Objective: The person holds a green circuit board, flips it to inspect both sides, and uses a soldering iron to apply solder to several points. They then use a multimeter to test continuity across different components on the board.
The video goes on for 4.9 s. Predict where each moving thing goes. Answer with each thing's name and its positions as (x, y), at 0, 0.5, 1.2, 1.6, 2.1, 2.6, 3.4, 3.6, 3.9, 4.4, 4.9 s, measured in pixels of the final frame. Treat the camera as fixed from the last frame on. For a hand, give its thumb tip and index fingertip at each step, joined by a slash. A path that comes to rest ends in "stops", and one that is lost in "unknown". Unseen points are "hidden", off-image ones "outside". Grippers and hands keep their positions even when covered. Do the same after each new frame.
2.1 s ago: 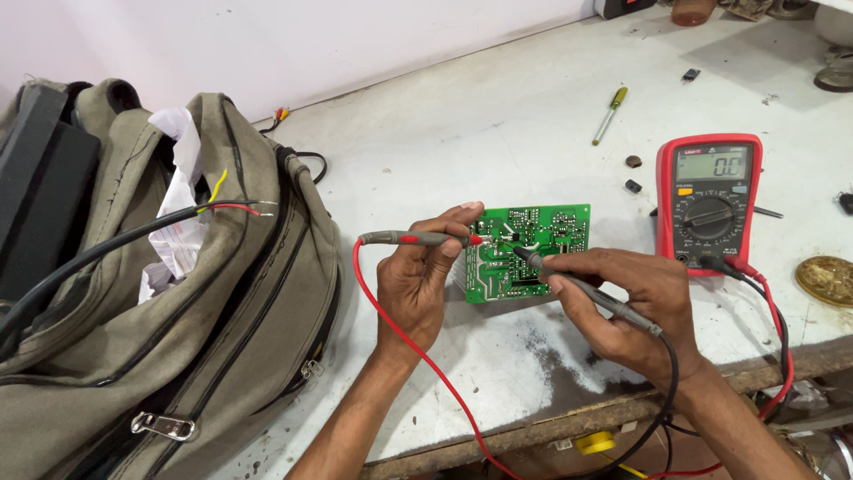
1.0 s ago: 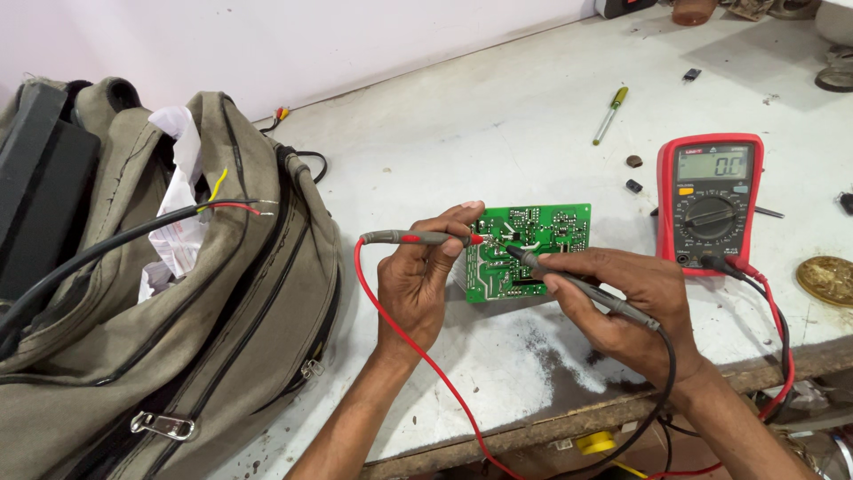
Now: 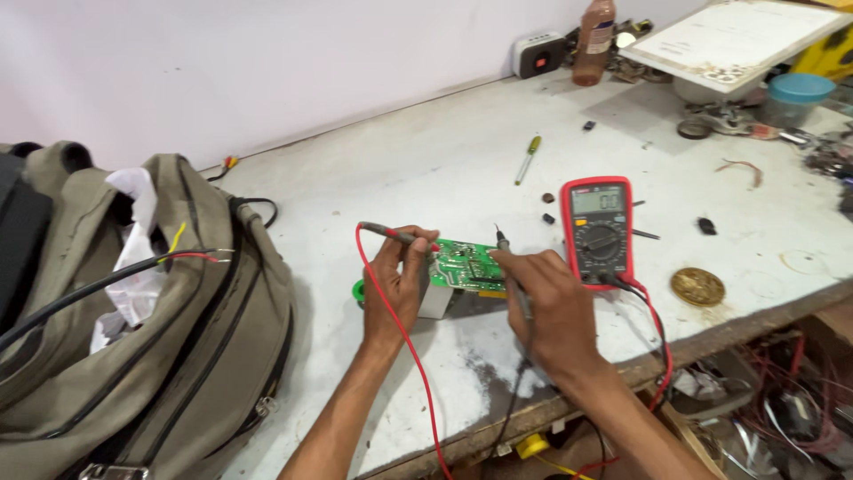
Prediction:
red multimeter probe: (400, 236) (428, 280) (490, 241) (569, 161) (563, 163) (565, 164) (431, 253) (430, 255) (434, 257) (434, 257) (406, 231)
black multimeter probe: (514, 283) (539, 301) (539, 301) (539, 301) (539, 301) (539, 301) (542, 285) (553, 264) (534, 284) (530, 291) (545, 273)
left hand: (427, 240)/(432, 234) (453, 268)/(448, 248) (514, 237)/(515, 200) (585, 186)/(581, 185) (574, 187)/(578, 184) (576, 192)/(579, 186) (472, 242)/(481, 225) (464, 244)/(472, 225) (470, 250)/(480, 233) (470, 251)/(480, 236) (439, 225)/(445, 215)
right hand: (508, 283)/(495, 254) (567, 256)/(574, 235) (582, 243)/(608, 230) (587, 244)/(608, 237) (601, 228)/(598, 228) (603, 243)/(586, 234) (544, 298)/(553, 275) (552, 291)/(557, 260) (538, 303)/(537, 264) (532, 307)/(529, 264) (554, 286)/(537, 241)

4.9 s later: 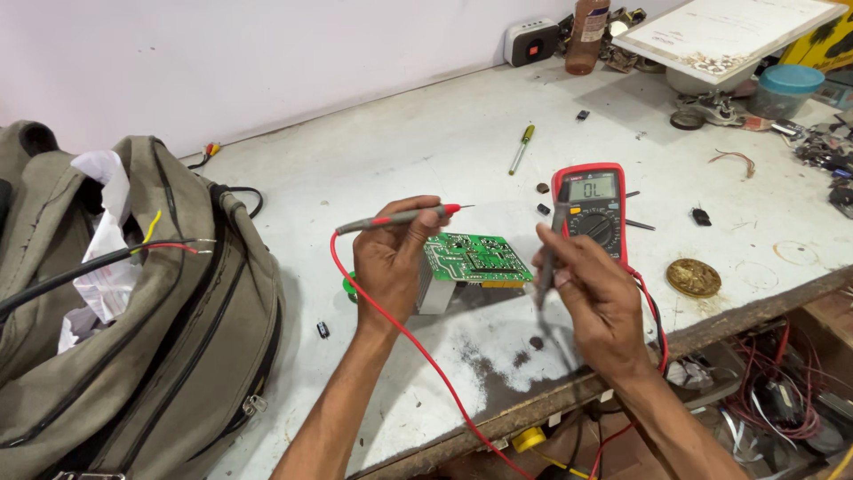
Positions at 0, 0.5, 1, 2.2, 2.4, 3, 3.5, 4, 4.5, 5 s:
green circuit board: (475, 259) (466, 254) (470, 261) (481, 272) stops
red multimeter probe: (399, 217) (379, 218) (381, 220) (375, 264) (377, 265) (375, 269) (378, 279) (386, 282) stops
black multimeter probe: (548, 263) (531, 246) (555, 239) (556, 243) (556, 245) (568, 248) (550, 313) (538, 314) stops
left hand: (434, 212)/(440, 200) (402, 205)/(418, 210) (402, 208)/(419, 203) (409, 254)/(417, 247) (410, 254)/(418, 248) (407, 258)/(419, 251) (415, 273)/(423, 272) (426, 275)/(430, 276) stops
right hand: (554, 276)/(538, 229) (513, 246)/(523, 235) (530, 246)/(540, 228) (531, 238)/(542, 233) (531, 238)/(542, 233) (546, 232)/(553, 203) (519, 293)/(508, 276) (505, 303)/(494, 284) stops

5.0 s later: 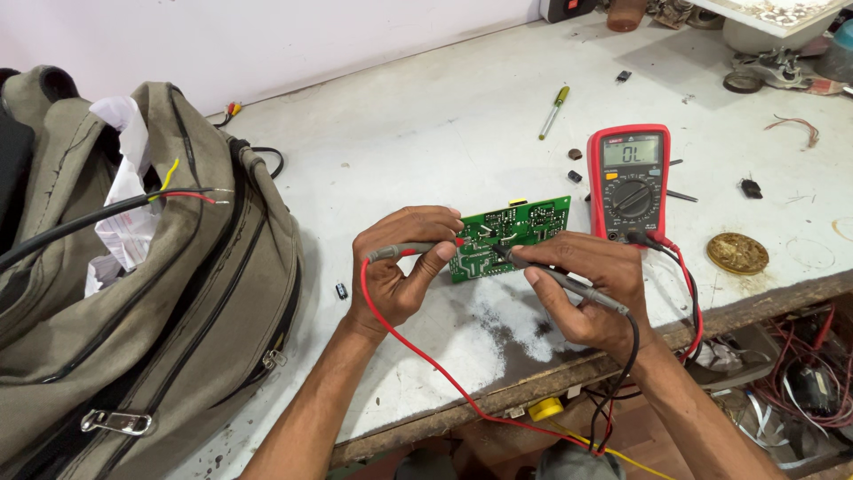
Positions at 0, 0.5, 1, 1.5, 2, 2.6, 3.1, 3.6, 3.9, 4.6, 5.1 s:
red multimeter probe: (414, 248) (415, 249) (415, 250) (415, 250) (416, 250) (428, 254) (429, 254) (429, 255) (430, 255) (432, 255) (381, 227)
left hand: (456, 243)/(457, 247) (455, 243)/(456, 247) (455, 244)/(457, 247) (455, 244)/(457, 247) (457, 244)/(456, 248) (472, 248)/(469, 246) (473, 245)/(469, 244) (472, 248)/(469, 248) (474, 249)/(470, 247) (475, 249)/(470, 247) (417, 219)/(428, 229)
right hand: (531, 269)/(520, 251) (531, 269)/(520, 251) (533, 268)/(519, 251) (532, 266)/(519, 250) (532, 267)/(519, 251) (543, 263)/(530, 250) stops

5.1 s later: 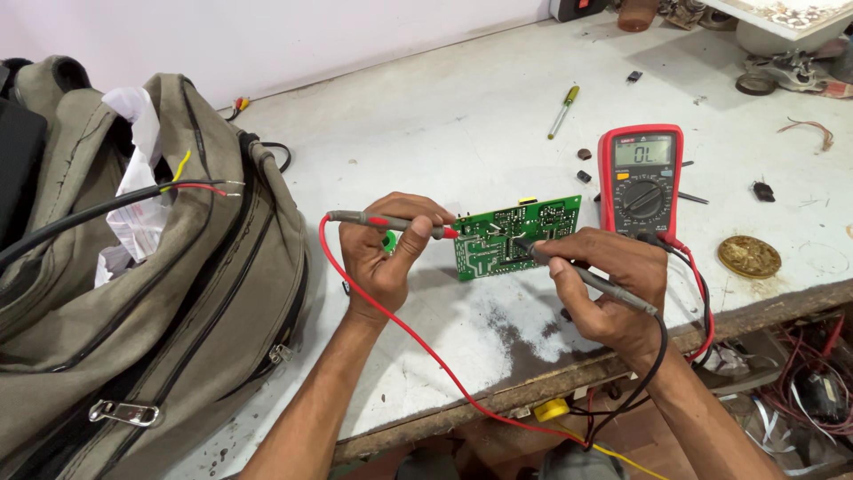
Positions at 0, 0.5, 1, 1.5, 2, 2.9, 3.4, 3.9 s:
red multimeter probe: (392, 223) (401, 225) (400, 224) (407, 235) (412, 237) stops
black multimeter probe: (586, 277) (615, 271) (611, 224) (606, 293) (565, 290) (558, 285) stops
left hand: (428, 215)/(438, 225) (437, 218)/(447, 228) (436, 217)/(448, 226) (452, 235)/(452, 242) stops
right hand: (557, 258)/(544, 245) (587, 230)/(572, 220) (577, 212)/(582, 183) (568, 248)/(550, 228) (527, 276)/(511, 254) stops

